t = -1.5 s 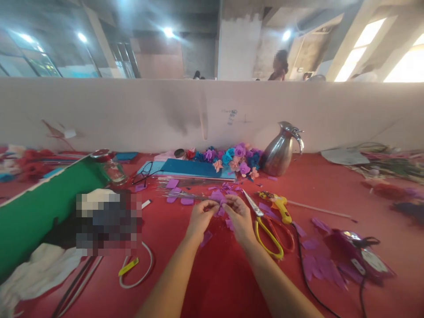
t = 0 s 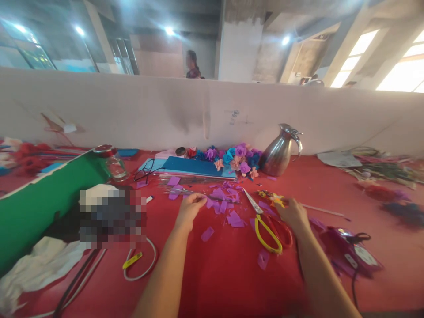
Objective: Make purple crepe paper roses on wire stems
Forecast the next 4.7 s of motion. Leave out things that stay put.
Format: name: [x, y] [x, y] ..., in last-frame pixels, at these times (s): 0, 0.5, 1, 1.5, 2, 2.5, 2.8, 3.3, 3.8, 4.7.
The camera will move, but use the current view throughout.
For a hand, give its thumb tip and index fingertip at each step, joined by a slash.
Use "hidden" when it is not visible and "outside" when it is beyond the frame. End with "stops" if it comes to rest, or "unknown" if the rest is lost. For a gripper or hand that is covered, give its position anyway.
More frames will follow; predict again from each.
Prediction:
yellow hot glue gun: [278, 201] [281, 191] [229, 212] [225, 212] [228, 211] [229, 211] [226, 212] [226, 215] [247, 209] [281, 199]
thin wire stem: [206, 196] [198, 197] [199, 203] [199, 205] [199, 205] [199, 205] [199, 206] [199, 207] [201, 203] [215, 199]
purple crepe paper piece: [210, 203] [204, 215] [205, 216] [203, 214] [205, 215] [205, 215] [204, 216] [205, 216] [206, 211] [217, 201]
left hand: [209, 199]/[207, 199] [203, 210]/[201, 211] [201, 213]/[201, 213] [202, 213]/[203, 214] [202, 213]/[202, 215] [201, 213]/[202, 215] [200, 214]/[202, 215] [201, 214]/[202, 215] [202, 208]/[204, 209] [213, 205]/[218, 202]
right hand: [271, 203]/[272, 205] [273, 199]/[277, 202] [230, 224]/[234, 224] [227, 224]/[229, 221] [230, 222]/[231, 217] [232, 222]/[232, 216] [229, 223]/[230, 218] [230, 226]/[230, 220] unknown

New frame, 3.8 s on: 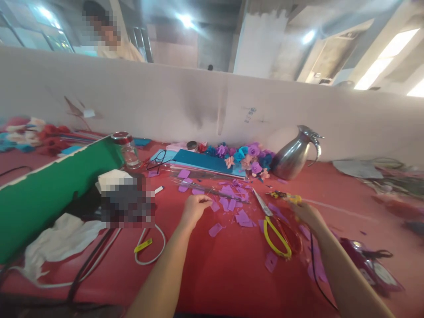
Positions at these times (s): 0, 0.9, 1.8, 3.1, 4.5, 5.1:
yellow hot glue gun: [258, 209] [293, 204] stops
thin wire stem: [210, 197] [225, 195] [227, 191] [232, 193] stops
purple crepe paper piece: [215, 206] [227, 197] [228, 199] [235, 199] [238, 192] [235, 193]
left hand: [211, 203]/[213, 203] [223, 201]/[228, 198] [226, 194]/[225, 194] [231, 200]/[233, 195] [226, 196]/[226, 195] [229, 198]/[228, 191]

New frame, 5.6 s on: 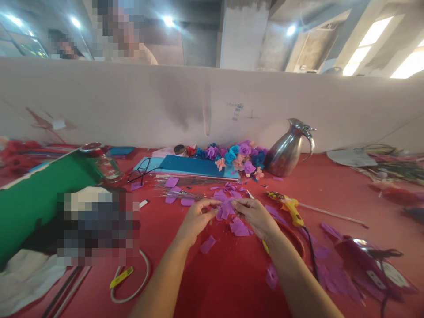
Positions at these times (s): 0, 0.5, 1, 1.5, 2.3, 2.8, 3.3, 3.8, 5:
thin wire stem: [221, 204] [221, 203] [221, 203] [221, 204] [221, 205] [222, 204] [223, 206] [212, 211] [214, 211]
purple crepe paper piece: [227, 207] [225, 205] [225, 205] [226, 205] [224, 206] [224, 208] [225, 209] [213, 205] [209, 202]
left hand: [219, 211]/[222, 204] [219, 208]/[221, 204] [220, 209]/[221, 204] [221, 209]/[223, 205] [221, 207]/[220, 208] [223, 206]/[222, 208] [224, 208]/[224, 209] [215, 200]/[212, 199] [209, 200]/[209, 202]
right hand: [231, 203]/[231, 212] [230, 203]/[228, 203] [231, 203]/[229, 201] [231, 203]/[229, 200] [228, 205]/[227, 206] [225, 204]/[225, 208] [225, 204]/[225, 208] [211, 217]/[210, 215] [218, 217]/[215, 218]

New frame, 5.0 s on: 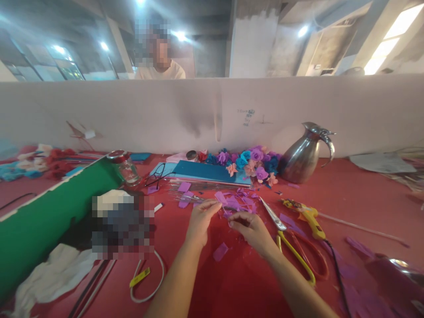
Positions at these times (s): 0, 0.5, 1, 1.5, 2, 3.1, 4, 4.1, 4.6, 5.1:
purple crepe paper piece: [222, 208] [222, 208] [224, 208] [224, 208] [223, 206] [220, 205] [215, 200] [215, 200] [217, 205] [216, 206]
left hand: [222, 205]/[222, 207] [222, 206]/[220, 207] [225, 206]/[223, 204] [225, 207]/[222, 207] [225, 208]/[221, 208] [223, 207]/[217, 207] [214, 201]/[216, 201] [214, 201]/[215, 201] [218, 206]/[214, 204] [217, 204]/[212, 204]

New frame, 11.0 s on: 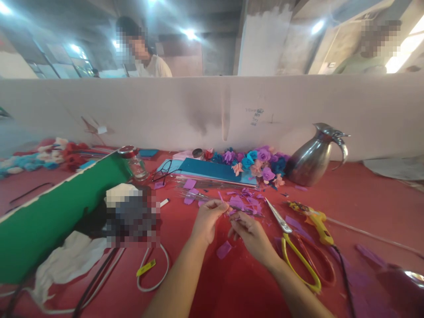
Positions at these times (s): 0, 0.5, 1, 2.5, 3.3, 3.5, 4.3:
thin wire stem: [227, 210] [231, 208] [234, 207] [222, 199] [228, 230] [226, 211] [219, 202]
purple crepe paper piece: [221, 198] [225, 193] [230, 193] [226, 190] hidden hidden [220, 193]
purple crepe paper petal: [224, 250] [224, 250] [224, 250] [224, 250] [225, 250] [228, 226] [236, 216]
left hand: [230, 205]/[226, 209] [230, 203]/[229, 201] [234, 204]/[235, 205] [225, 200]/[224, 201] [229, 245]/[230, 240] [229, 224]/[229, 223] [232, 211]/[232, 208]
right hand: [232, 220]/[230, 225] [233, 217]/[234, 223] [235, 215]/[233, 221] [276, 211]/[278, 220] [271, 198]/[268, 211] [257, 214]/[254, 212] [252, 214]/[248, 216]

